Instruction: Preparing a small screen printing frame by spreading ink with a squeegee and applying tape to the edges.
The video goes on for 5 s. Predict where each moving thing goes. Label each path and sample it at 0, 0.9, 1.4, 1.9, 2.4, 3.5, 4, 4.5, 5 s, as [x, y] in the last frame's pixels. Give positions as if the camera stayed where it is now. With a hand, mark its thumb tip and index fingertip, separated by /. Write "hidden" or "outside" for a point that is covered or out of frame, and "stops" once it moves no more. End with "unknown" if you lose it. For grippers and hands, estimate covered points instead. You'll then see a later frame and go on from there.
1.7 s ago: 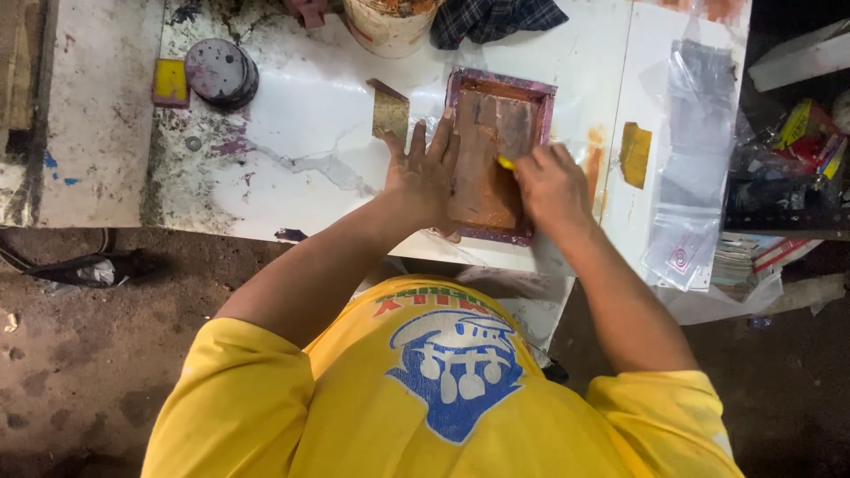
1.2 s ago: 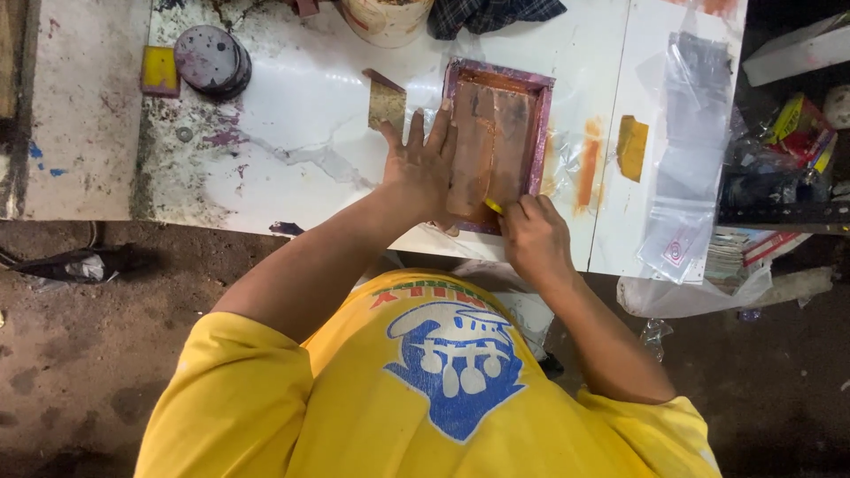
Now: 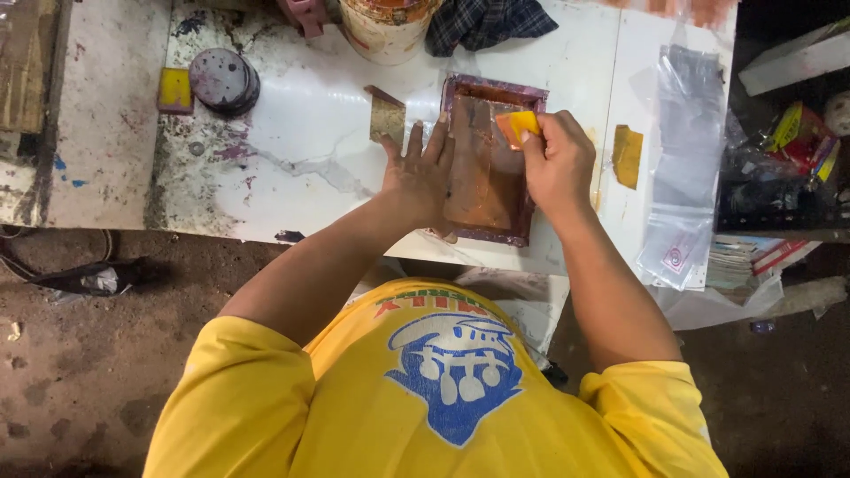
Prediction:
small yellow squeegee: [518, 127] [499, 114] [486, 144] [496, 171] [510, 112] [486, 161] [502, 165] [509, 108] [499, 112]
right hand: [529, 129]/[529, 129] [507, 123]/[508, 116] [492, 148]/[493, 145] [501, 182]/[503, 174] [514, 113]/[519, 89] [492, 164]/[493, 165] [504, 171]/[506, 163] [516, 108]/[520, 95] [501, 117]/[507, 80]

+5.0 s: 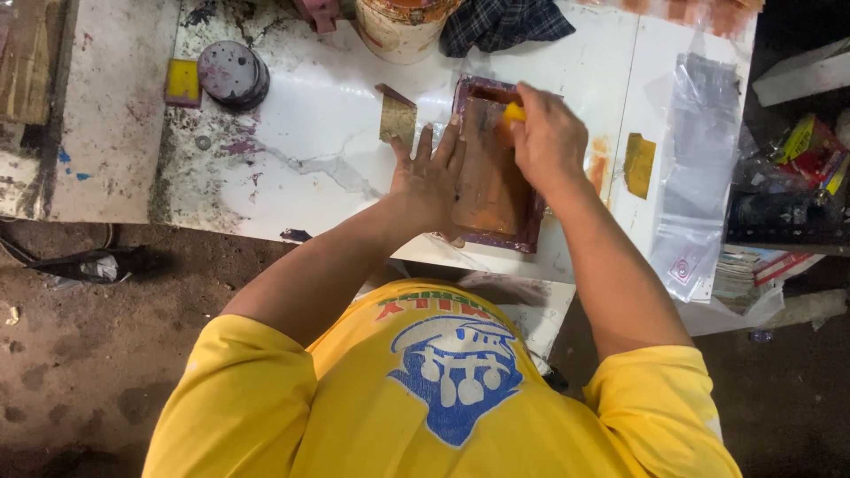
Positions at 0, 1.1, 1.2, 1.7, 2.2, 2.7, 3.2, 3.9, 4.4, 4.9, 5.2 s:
small yellow squeegee: [513, 116] [503, 227] [509, 213] [523, 118] [523, 117] [508, 118] [493, 202] [527, 130] [519, 122] [507, 101] [494, 152]
right hand: [515, 121]/[522, 84] [507, 219]/[516, 227] [521, 204]/[524, 211] [520, 124]/[531, 94] [520, 120]/[536, 91] [523, 121]/[517, 123] [501, 209]/[501, 210] [530, 132]/[535, 125] [520, 130]/[528, 121] [524, 102]/[514, 100] [498, 155]/[506, 157]

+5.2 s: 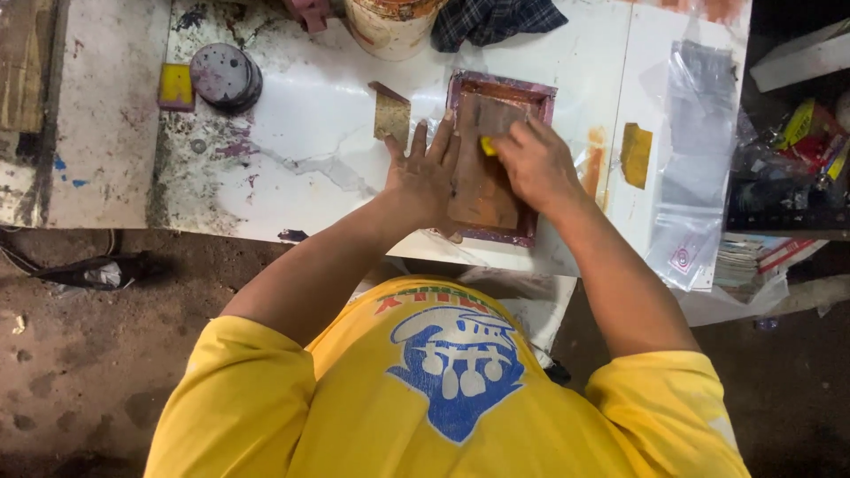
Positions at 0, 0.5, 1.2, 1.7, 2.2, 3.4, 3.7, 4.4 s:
small yellow squeegee: [489, 146] [499, 187] [518, 106] [509, 100] [496, 126] [514, 114] [513, 114] [489, 90]
right hand: [492, 149]/[500, 151] [504, 191]/[504, 188] [521, 106]/[527, 90] [514, 107]/[520, 77] [502, 129]/[500, 132] [515, 122]/[520, 105] [511, 123]/[519, 105] [505, 94]/[510, 95]

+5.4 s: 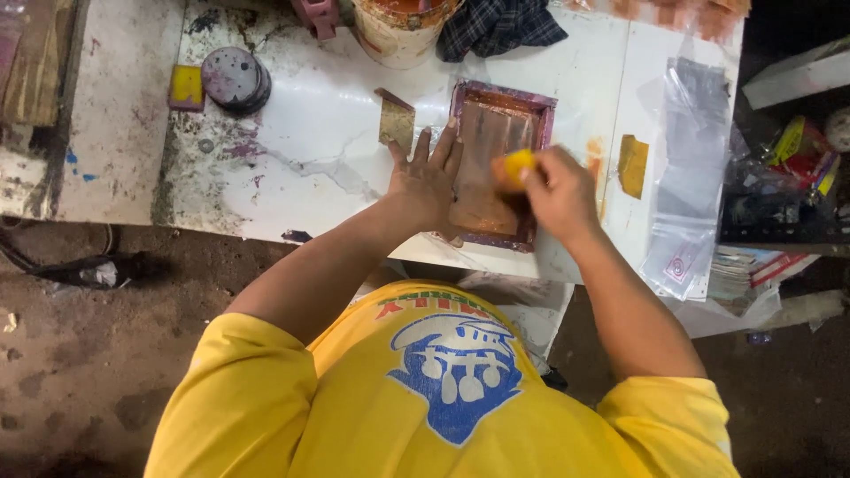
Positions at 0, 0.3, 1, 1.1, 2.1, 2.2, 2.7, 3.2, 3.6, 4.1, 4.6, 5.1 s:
small yellow squeegee: [515, 166] [513, 129] [510, 119] [514, 105] [486, 219] [489, 210] [513, 133] [508, 127] [513, 112] [491, 152] [491, 206] [510, 127]
left hand: [459, 236]/[459, 145] [461, 240]/[457, 144] [457, 246]/[458, 142] [459, 245]/[458, 141] [455, 235]/[457, 146] [455, 237]/[458, 146] [459, 245]/[457, 148] [458, 244]/[456, 146] [461, 244]/[457, 148] [459, 243]/[459, 147] [458, 246]/[457, 149] [448, 219]/[460, 146]
right hand: [523, 170]/[531, 167] [513, 138]/[520, 115] [513, 122]/[526, 87] [522, 110]/[525, 92] [493, 224]/[498, 226] [494, 218]/[500, 215] [514, 133]/[522, 132] [506, 138]/[511, 117] [516, 123]/[524, 111] [496, 157]/[501, 162] [498, 213]/[505, 216] [505, 136]/[518, 117]

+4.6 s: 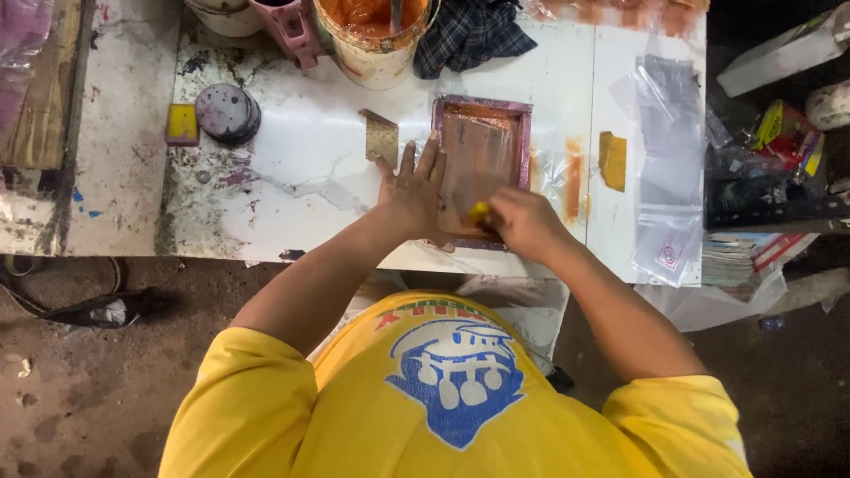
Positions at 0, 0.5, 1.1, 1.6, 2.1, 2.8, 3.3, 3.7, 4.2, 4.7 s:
small yellow squeegee: [479, 210] [490, 133] [490, 121] [480, 124] [474, 220] [502, 134] [491, 125] [478, 134] [472, 222] [478, 238]
left hand: [449, 250]/[441, 158] [438, 224]/[443, 155] [450, 248]/[439, 160] [449, 245]/[440, 158] [448, 247]/[440, 157] [448, 248]/[440, 158] [446, 240]/[443, 157] [450, 244]/[440, 157] [448, 249]/[441, 158] [445, 249]/[441, 160]
right hand: [487, 216]/[494, 218] [487, 141]/[497, 123] [490, 129]/[494, 114] [486, 129]/[491, 130] [483, 228]/[485, 222] [507, 130]/[509, 127] [492, 134]/[502, 128] [488, 138]/[491, 142] [481, 229]/[486, 232] [490, 253]/[494, 231]

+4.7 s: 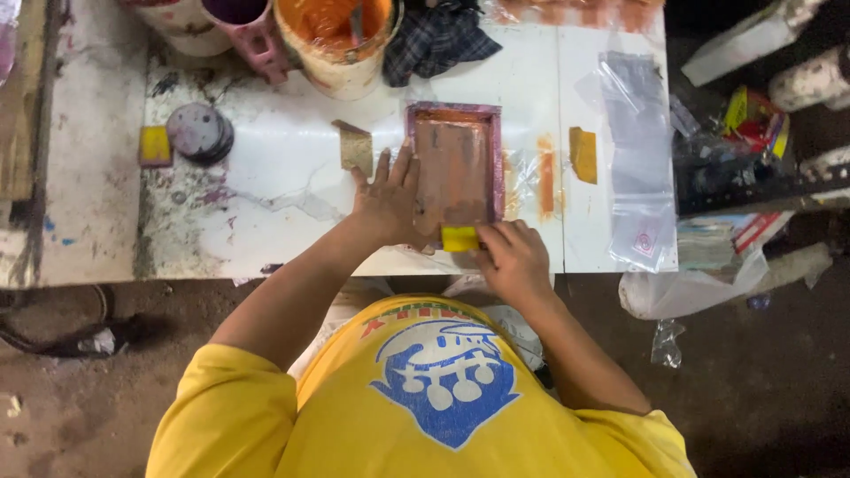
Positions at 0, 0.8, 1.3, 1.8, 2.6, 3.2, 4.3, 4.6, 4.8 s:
small yellow squeegee: [460, 238] [455, 240] [455, 240] [455, 240] [380, 249] [389, 253] [387, 223] [391, 233] [394, 235]
purple-edged screen printing frame: [453, 177] [453, 177] [454, 172] [452, 175] [374, 178] [383, 186] [380, 155] [383, 166] [389, 168]
left hand: [426, 251]/[416, 163] [408, 188]/[388, 176] [417, 188]/[397, 185] [414, 186]/[398, 188] [329, 191]/[313, 201] [337, 201]/[325, 206] [330, 171]/[320, 174] [334, 182]/[324, 180] [341, 180]/[332, 182]
right hand: [471, 251]/[473, 229] [553, 216]/[568, 200] [550, 216]/[565, 203] [550, 214]/[564, 203] [553, 217]/[570, 202] [551, 223]/[565, 207] [548, 222]/[562, 206] [548, 223]/[561, 207] [532, 223]/[546, 209]

